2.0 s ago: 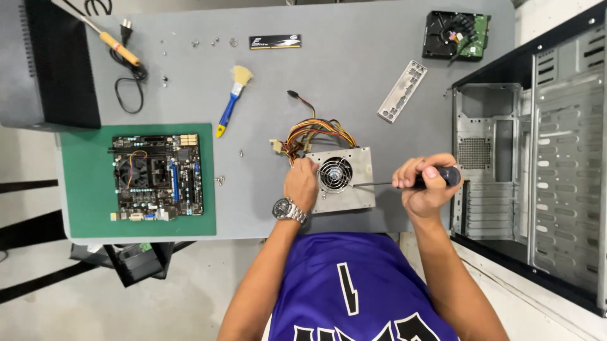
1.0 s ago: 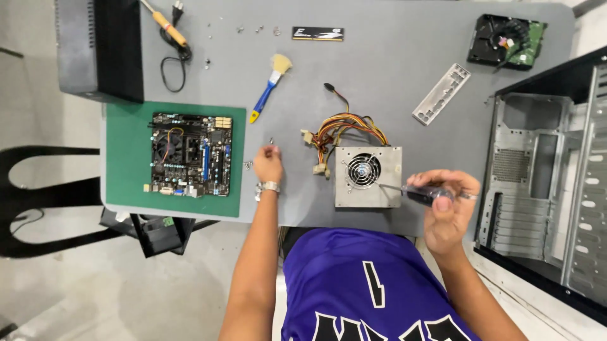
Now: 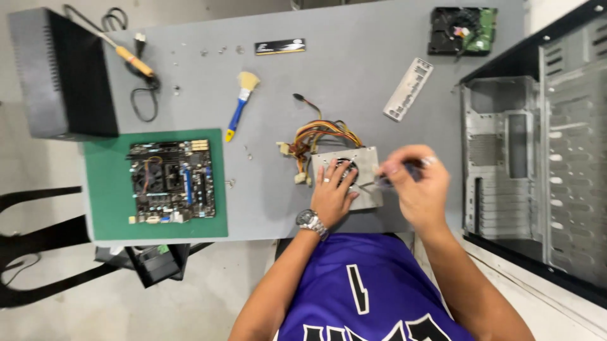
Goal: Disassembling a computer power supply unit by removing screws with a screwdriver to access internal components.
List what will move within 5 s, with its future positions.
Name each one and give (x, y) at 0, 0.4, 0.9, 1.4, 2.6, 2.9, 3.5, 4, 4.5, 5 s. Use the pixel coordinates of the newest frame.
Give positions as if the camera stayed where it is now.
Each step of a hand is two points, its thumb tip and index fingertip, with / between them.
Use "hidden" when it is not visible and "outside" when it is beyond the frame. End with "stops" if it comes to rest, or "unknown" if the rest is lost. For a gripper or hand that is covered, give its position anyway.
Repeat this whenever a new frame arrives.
screwdriver with clear dark handle: (398, 175) (388, 188) (386, 198) (389, 180) (407, 179) (399, 194) (394, 190) (397, 184) (392, 190) (384, 192)
left hand: (359, 193)/(357, 170) (359, 191)/(357, 170) (359, 190)/(357, 170) (359, 190)/(358, 171) (349, 191)/(344, 180) (349, 191)/(343, 178) (348, 191)/(344, 172) (343, 188)/(340, 177) (373, 192)/(374, 189) (371, 197)/(362, 191)
right hand: (388, 161)/(391, 164) (363, 200)/(377, 204) (363, 222)/(380, 220) (420, 147)/(402, 161) (408, 180)/(405, 179) (415, 192)/(410, 207) (409, 211)/(392, 175) (431, 154)/(403, 168) (441, 152)/(398, 163) (366, 200)/(369, 175)

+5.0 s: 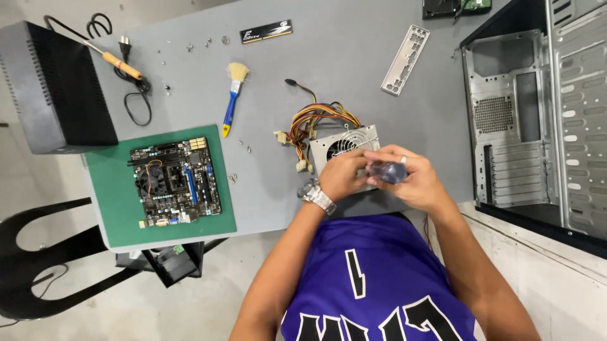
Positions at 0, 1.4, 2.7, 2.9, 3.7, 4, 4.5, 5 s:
screwdriver with clear dark handle: (384, 171) (391, 155) (456, 159) (448, 170) (379, 184) (375, 190) (367, 186) (359, 185)
left hand: (374, 178)/(364, 172) (366, 171)/(366, 167) (282, 162)/(281, 158) (253, 156)/(251, 152) (328, 199)/(322, 190) (325, 194)/(324, 187) (318, 185)/(324, 179) (319, 184)/(321, 179)
right hand: (367, 182)/(367, 155) (369, 169)/(373, 158) (422, 160)/(439, 152) (418, 172)/(439, 164) (354, 189)/(366, 178) (348, 194)/(361, 183) (339, 189)/(350, 180) (333, 185)/(342, 177)

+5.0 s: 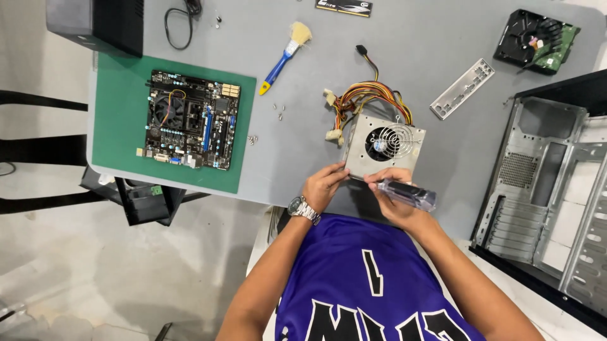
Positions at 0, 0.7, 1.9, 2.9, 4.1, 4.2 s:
screwdriver with clear dark handle: (396, 189) (382, 192) (402, 177) (371, 198) (364, 189) (369, 188)
left hand: (345, 174)/(350, 171) (346, 177)/(350, 170) (354, 184)/(369, 171) (345, 173)/(362, 162) (346, 180)/(353, 180) (349, 182)/(355, 178)
right hand: (369, 181)/(383, 176) (361, 184)/(362, 178) (388, 157)/(392, 176) (353, 180)/(358, 199) (347, 184)/(356, 175) (345, 185)/(359, 171)

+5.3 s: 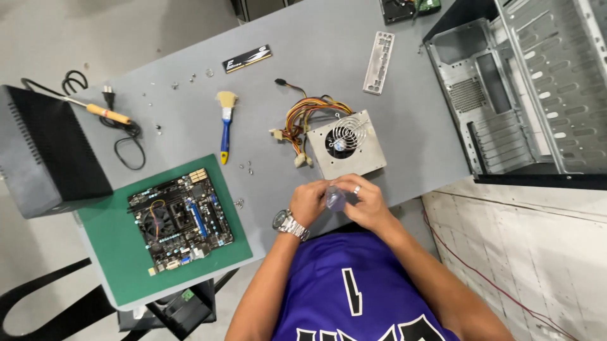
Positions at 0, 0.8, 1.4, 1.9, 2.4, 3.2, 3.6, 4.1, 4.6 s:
screwdriver with clear dark handle: (334, 198) (340, 198) (356, 207) (342, 192) (348, 176) (357, 180) (344, 181) (350, 172) (365, 165)
left hand: (333, 192)/(335, 188) (332, 189)/(337, 184) (335, 184)/(334, 179) (334, 184)/(334, 180) (328, 189)/(330, 191) (342, 193)/(346, 169) (333, 186)/(327, 185) (335, 186)/(336, 180) (331, 186)/(330, 180)
right hand: (332, 197)/(331, 188) (330, 193)/(334, 190) (334, 204)/(352, 200) (318, 213)/(329, 168) (370, 172)/(328, 152) (327, 188)/(335, 179) (332, 185)/(333, 185) (334, 184)/(333, 176) (352, 173)/(343, 172)

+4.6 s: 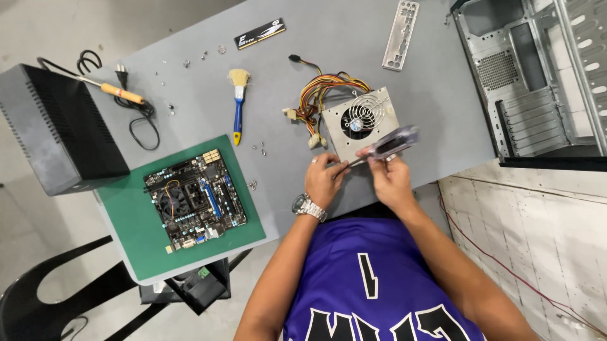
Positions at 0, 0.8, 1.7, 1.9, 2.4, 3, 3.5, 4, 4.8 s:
screwdriver with clear dark handle: (384, 147) (490, 137) (476, 139) (471, 138) (457, 145) (463, 171) (463, 141) (455, 165) (457, 129)
left hand: (348, 169)/(347, 164) (278, 155)/(276, 153) (383, 167)/(385, 149) (378, 167)/(386, 149) (415, 152)/(413, 147) (408, 152)/(408, 147) (365, 130)/(362, 139) (401, 161)/(411, 144) (404, 155)/(401, 148)
right hand: (371, 156)/(360, 155) (452, 141)/(457, 139) (442, 139)/(445, 136) (436, 139)/(445, 137) (426, 142)/(432, 139) (448, 193)/(438, 189) (445, 132)/(470, 131) (447, 194)/(439, 163) (468, 115)/(498, 101)

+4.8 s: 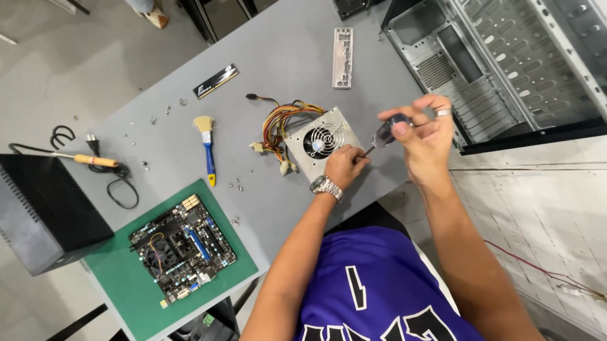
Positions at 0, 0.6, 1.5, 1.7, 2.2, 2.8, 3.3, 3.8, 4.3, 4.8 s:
screwdriver with clear dark handle: (387, 134) (390, 143) (388, 139) (399, 150) (381, 151) (412, 145) (448, 160) (422, 159) (413, 160) (386, 147)
right hand: (390, 120)/(416, 102) (395, 140)/(411, 118) (431, 114)/(398, 110) (449, 113)/(408, 134) (399, 152)/(393, 107) (465, 127)/(444, 126) (532, 132)/(494, 153) (507, 142)/(466, 156) (484, 139)/(453, 151) (407, 125)/(405, 129)

